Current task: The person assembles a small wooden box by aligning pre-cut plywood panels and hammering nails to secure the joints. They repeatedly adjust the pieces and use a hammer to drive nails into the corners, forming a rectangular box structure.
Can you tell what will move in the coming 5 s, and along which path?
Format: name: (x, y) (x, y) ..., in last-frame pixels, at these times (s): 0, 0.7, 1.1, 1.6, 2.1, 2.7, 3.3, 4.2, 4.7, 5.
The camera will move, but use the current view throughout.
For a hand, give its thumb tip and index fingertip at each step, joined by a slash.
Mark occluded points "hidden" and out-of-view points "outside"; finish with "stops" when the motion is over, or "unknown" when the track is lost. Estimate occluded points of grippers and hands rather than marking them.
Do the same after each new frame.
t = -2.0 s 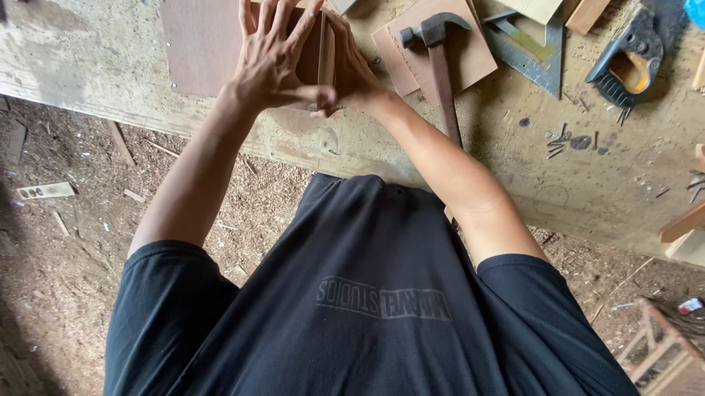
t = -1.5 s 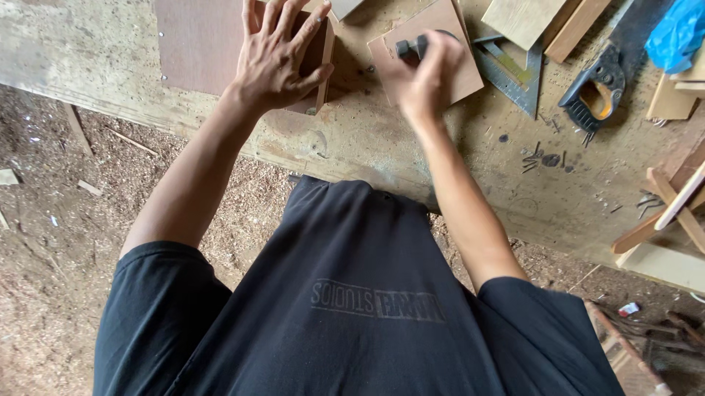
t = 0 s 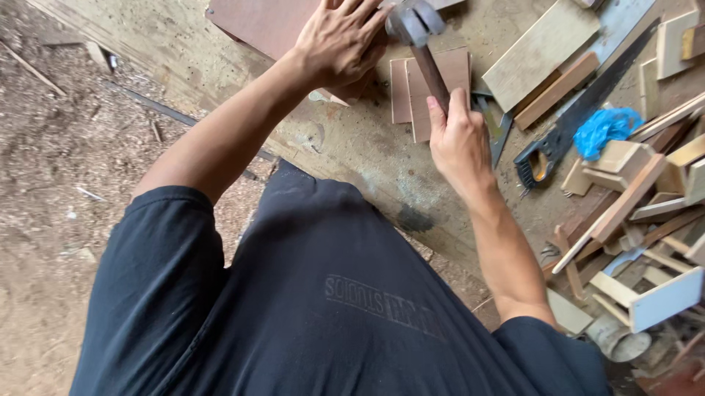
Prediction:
reddish plywood box: (292, 33) (295, 31) (295, 31) (299, 25) (297, 25) (292, 22) (298, 26) (287, 13) (276, 13) (275, 18)
claw hammer with wooden handle: (433, 77) (432, 89) (433, 86) (449, 66) (495, 76) (437, 79) (489, 86) (457, 118) (436, 166) (444, 158)
left hand: (386, 47)/outside (386, 55)/(387, 2) (383, 54)/outside (384, 54)/outside (385, 53)/outside (381, 53)/outside (378, 59)/outside (382, 41)/(359, 35) (359, 24)/(341, 24) (364, 22)/(345, 22)
right hand: (435, 98)/(439, 110) (434, 95)/(434, 102) (436, 94)/(435, 100) (455, 81)/(458, 92) (476, 100)/(477, 107) (439, 99)/(440, 113) (455, 100)/(451, 110) (449, 120)/(443, 134) (427, 163)/(423, 175) (429, 155)/(443, 155)

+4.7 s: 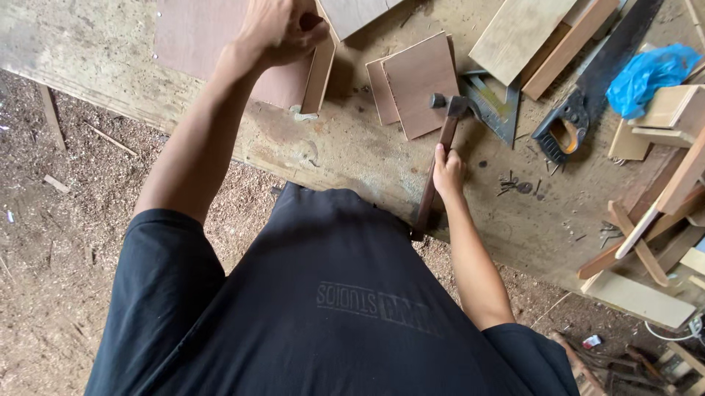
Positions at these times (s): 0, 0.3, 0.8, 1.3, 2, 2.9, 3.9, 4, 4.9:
reddish plywood box: (240, 46) (241, 52) (262, 63) (268, 78) (288, 84) (312, 67) (299, 75) (306, 71) (327, 68)
claw hammer with wooden handle: (444, 146) (444, 138) (443, 119) stops
left hand: (318, 31)/(302, 37) (323, 28)/(306, 34) (311, 126)/(290, 101) (208, 71)/(220, 76) (259, 74)/(276, 82) (334, 118)/(306, 94) (302, 128)/(286, 102) (306, 131)/(292, 103) (323, 115)/(310, 102)
right hand: (439, 144)/(439, 157) (435, 137)/(451, 133) (317, 132)/(355, 40) (315, 87)/(309, 51) (334, 42)/(330, 41) (355, 87)/(367, 48) (347, 104)/(350, 91) (356, 100)/(356, 84) (376, 94)/(383, 76)

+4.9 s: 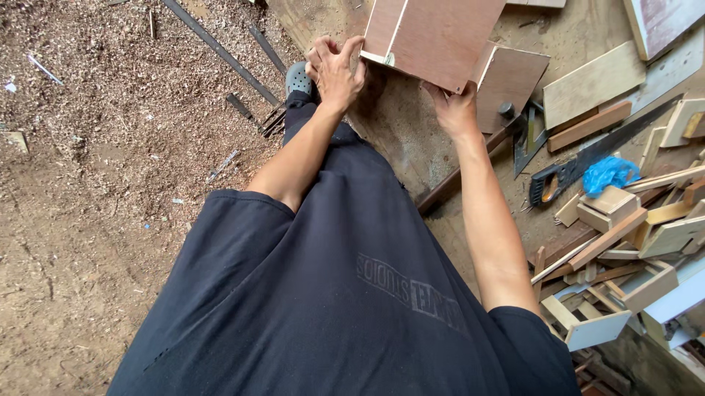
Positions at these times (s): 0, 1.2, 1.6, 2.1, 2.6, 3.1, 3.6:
reddish plywood box: (431, 38) (429, 46) (438, 60) (440, 40) stops
left hand: (359, 64)/(360, 42) (397, 92)/(390, 80) (409, 105)/(392, 75) (435, 134)/(430, 130) (451, 122)/(447, 117) (385, 145)/(383, 140) (367, 104)/(359, 86)
right hand: (427, 87)/(443, 77) (439, 82)/(437, 73) (436, 105)/(448, 88) (470, 153)/(472, 149) (477, 151)/(480, 147) (429, 50)/(424, 44) (468, 58)/(467, 46)

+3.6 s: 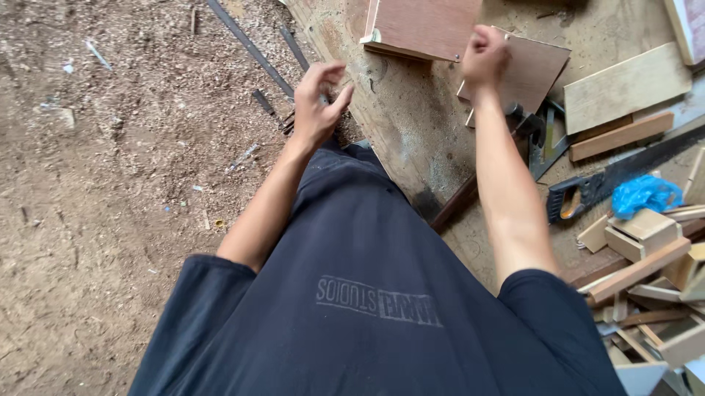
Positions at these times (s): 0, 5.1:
claw hammer with wooden handle: (490, 165) (500, 139)
left hand: (352, 86)/(344, 65) (384, 36)/(381, 44)
right hand: (481, 42)/(480, 28) (477, 137)/(486, 143)

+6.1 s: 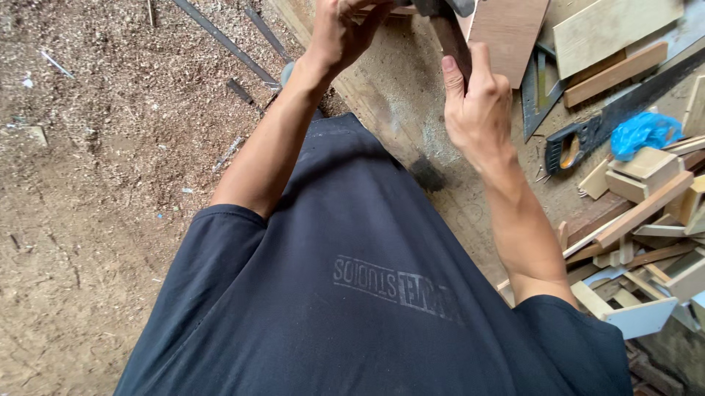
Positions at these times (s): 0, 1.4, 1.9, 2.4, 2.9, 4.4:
reddish plywood box: (397, 6) hidden (395, 9) (392, 7) outside outside
claw hammer with wooden handle: (455, 49) (467, 55) (466, 51) (463, 51) (459, 61) (471, 45)
right hand: (450, 60)/(454, 63) (462, 65)/(460, 74) (460, 61)/(460, 75) (457, 60)/(458, 65) (452, 70)/(453, 55) (462, 60)/(475, 34)

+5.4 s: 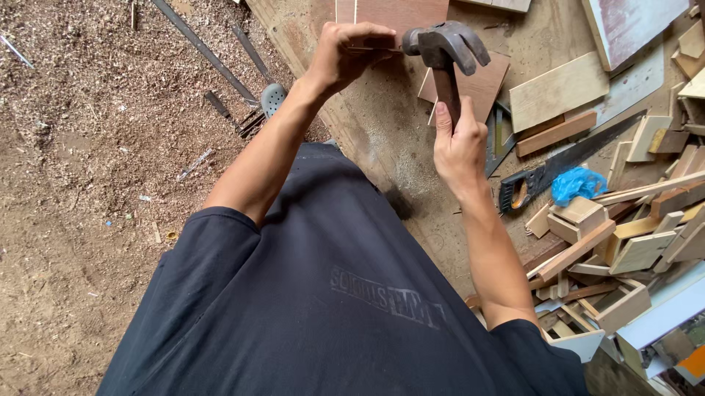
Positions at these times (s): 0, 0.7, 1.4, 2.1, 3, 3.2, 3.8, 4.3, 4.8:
reddish plywood box: (391, 18) (387, 19) (391, 15) (391, 9) stops
claw hammer with wooden handle: (449, 97) (452, 87) (497, 101) (522, 119) (475, 99) (445, 107) (494, 97) (506, 98) (474, 102)
left hand: (386, 53)/(395, 33) (383, 40)/(391, 29) (384, 43)/(391, 38) (386, 47)/(392, 38) (384, 34)/(359, 4) (383, 36)/(385, 44) (385, 37)/(385, 46) (385, 36)/(385, 38) (387, 33)/(386, 45)
right hand: (442, 103)/(440, 110) (444, 93)/(446, 102) (471, 105)/(477, 110) (500, 126)/(539, 101) (466, 111)/(464, 119) (436, 110)/(438, 117) (481, 113)/(498, 102) (489, 104)/(495, 98) (455, 104)/(462, 103)

